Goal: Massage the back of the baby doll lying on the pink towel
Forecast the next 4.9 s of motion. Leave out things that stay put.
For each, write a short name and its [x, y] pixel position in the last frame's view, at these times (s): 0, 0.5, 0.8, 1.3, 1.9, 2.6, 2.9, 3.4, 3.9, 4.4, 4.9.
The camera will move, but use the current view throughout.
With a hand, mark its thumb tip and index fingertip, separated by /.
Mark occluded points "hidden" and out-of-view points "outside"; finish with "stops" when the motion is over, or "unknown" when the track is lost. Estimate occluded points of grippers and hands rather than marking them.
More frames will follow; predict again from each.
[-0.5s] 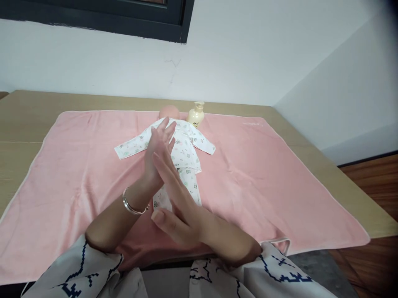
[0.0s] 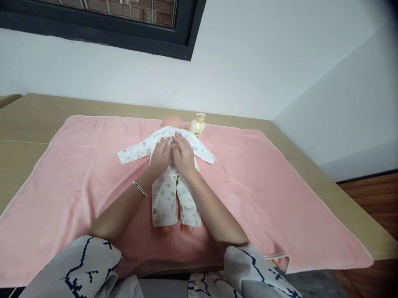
left hand: [169, 142]/[172, 137] [171, 149]/[170, 139] [170, 150]/[171, 141] [171, 151]/[172, 142] [180, 148]/[175, 136] [169, 138]/[168, 131] stops
right hand: [176, 144]/[171, 136] [172, 144]/[167, 136] [176, 142]/[176, 135] [181, 138]/[176, 132] [172, 141]/[169, 134] [178, 138]/[176, 130] [176, 139]/[175, 136] [176, 140]/[173, 136] [175, 140]/[174, 132] [177, 140]/[176, 130] [176, 140]/[175, 137]

